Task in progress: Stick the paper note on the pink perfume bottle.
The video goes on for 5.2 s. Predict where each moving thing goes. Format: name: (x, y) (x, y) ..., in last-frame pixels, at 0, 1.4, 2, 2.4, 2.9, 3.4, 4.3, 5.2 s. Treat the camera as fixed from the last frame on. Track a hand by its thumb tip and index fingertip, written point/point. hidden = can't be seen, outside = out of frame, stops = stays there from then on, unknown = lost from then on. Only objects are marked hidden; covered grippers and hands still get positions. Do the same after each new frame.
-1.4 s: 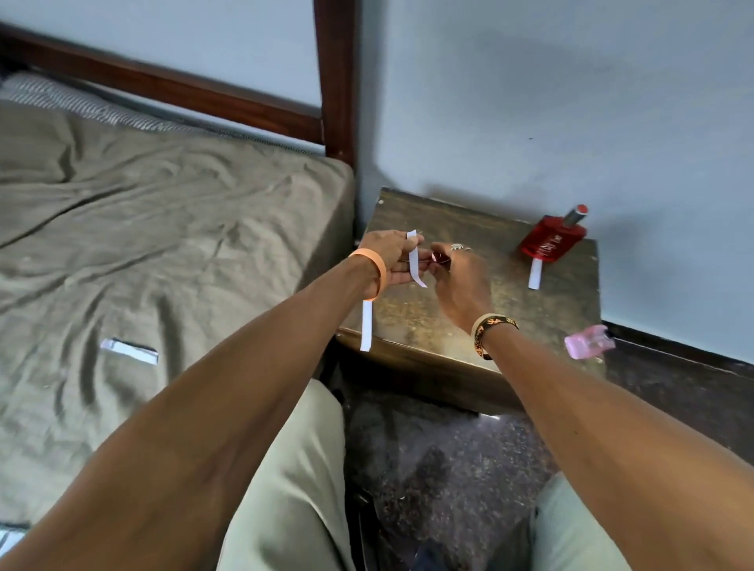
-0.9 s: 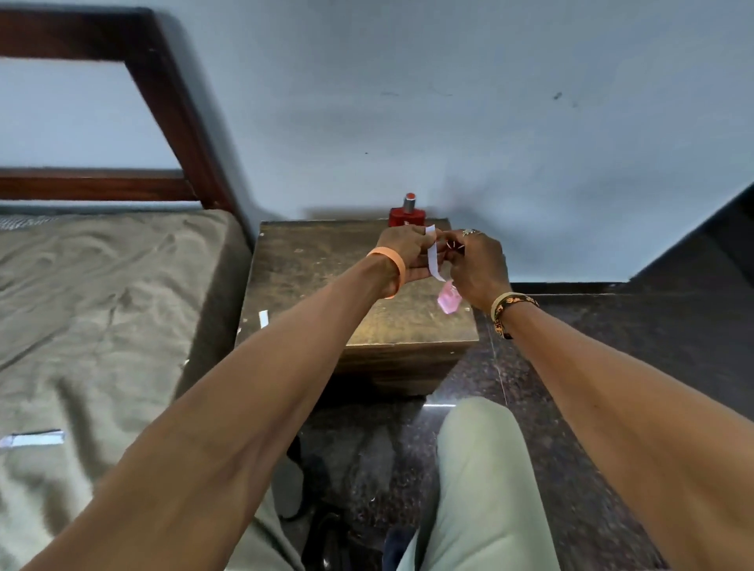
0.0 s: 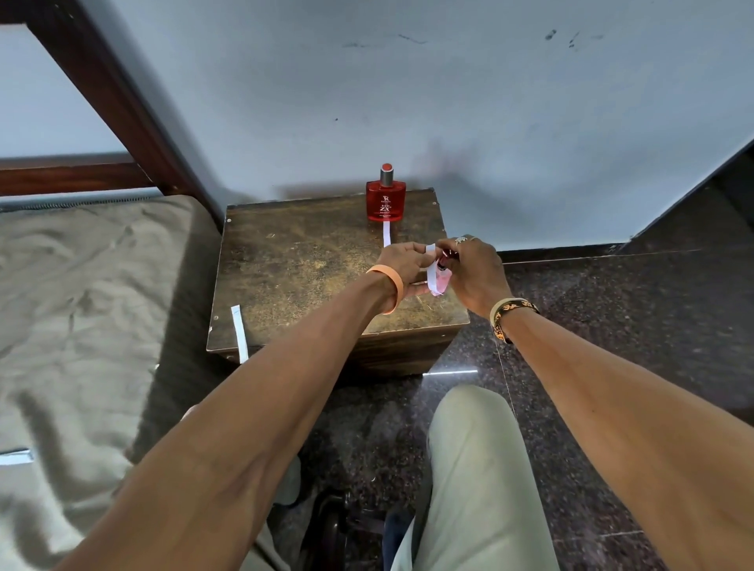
white paper strip: (431, 270) (430, 275) (401, 263) (342, 249) (246, 298) (262, 327) (359, 259) (337, 140)
left hand: (433, 259)/(436, 256) (431, 269)/(433, 265) (401, 254)/(406, 250) (348, 240)/(334, 232) (248, 282)/(234, 267) (269, 306)/(255, 270) (238, 251)/(229, 242) (236, 253)/(231, 249)
right hand: (447, 263)/(439, 242) (440, 267)/(442, 254) (421, 238)/(419, 244) (347, 221)/(348, 231) (231, 265)/(245, 277) (271, 290)/(286, 300) (362, 257)/(373, 265) (312, 172)/(321, 182)

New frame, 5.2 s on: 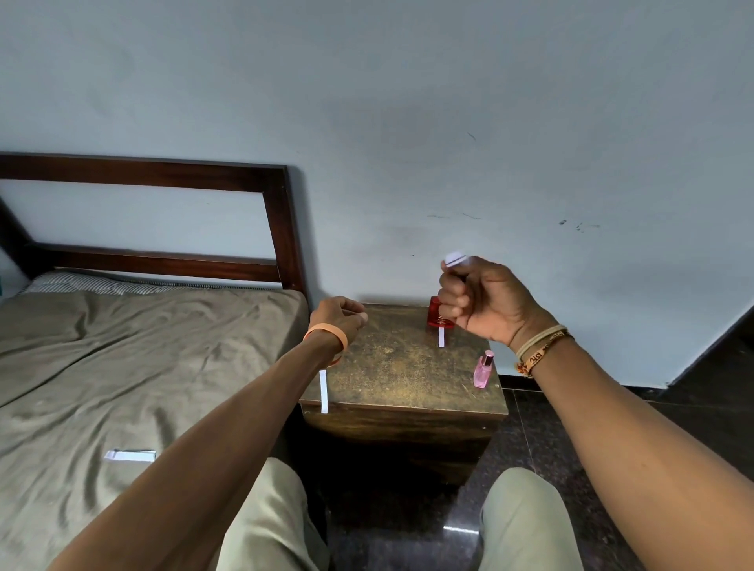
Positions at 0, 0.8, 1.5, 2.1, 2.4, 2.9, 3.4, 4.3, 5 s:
white paper strip: (455, 259) (435, 271) (403, 280) (399, 304) (397, 312) (425, 276) (411, 340) (366, 362) (372, 341)
left hand: (364, 316)/(364, 313) (365, 318)/(366, 313) (364, 319)/(364, 315) (362, 319)/(363, 315) (367, 319)/(367, 317) (364, 321)/(365, 318) (361, 327)/(361, 323) (351, 336)/(352, 332) (363, 327)/(366, 326)
right hand: (441, 270)/(445, 274) (429, 281)/(435, 288) (429, 271)/(431, 278) (425, 289)/(424, 296) (422, 296)/(423, 307) (425, 288)/(424, 299) (423, 328)/(423, 337) (372, 342)/(373, 347) (371, 324)/(374, 325)

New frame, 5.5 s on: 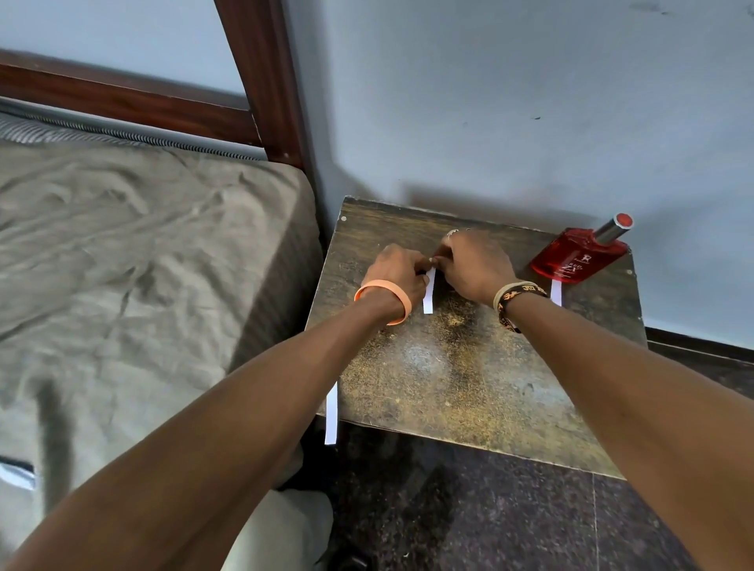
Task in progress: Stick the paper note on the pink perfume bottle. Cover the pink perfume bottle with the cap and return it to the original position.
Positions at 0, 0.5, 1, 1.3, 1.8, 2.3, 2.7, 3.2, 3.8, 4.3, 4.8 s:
pink perfume bottle: (654, 417) (654, 417) (654, 417) (654, 417) (657, 414) (644, 401) (641, 401) (643, 399) (629, 400) (479, 281) (445, 241)
shiny dark pink bottle cap: hidden hidden hidden hidden (714, 411) (702, 407) (695, 403) (686, 400) (661, 391) (495, 261) (454, 217)
left hand: (425, 275)/(431, 266) (422, 271)/(427, 261) (458, 280)/(467, 265) (610, 398)/(610, 353) (686, 467)/(674, 382) (677, 435)/(668, 397) (682, 441)/(663, 394) (679, 438)/(661, 397) (642, 414)/(642, 387) (468, 291)/(470, 267) (434, 249)/(436, 233)
right hand: (433, 256)/(437, 260) (443, 252)/(437, 248) (510, 257)/(501, 239) (723, 350)/(693, 303) (714, 427)/(697, 376) (688, 414)/(690, 414) (682, 408)/(682, 403) (669, 411)/(687, 375) (638, 409)/(641, 400) (488, 289)/(494, 279) (451, 242)/(451, 230)

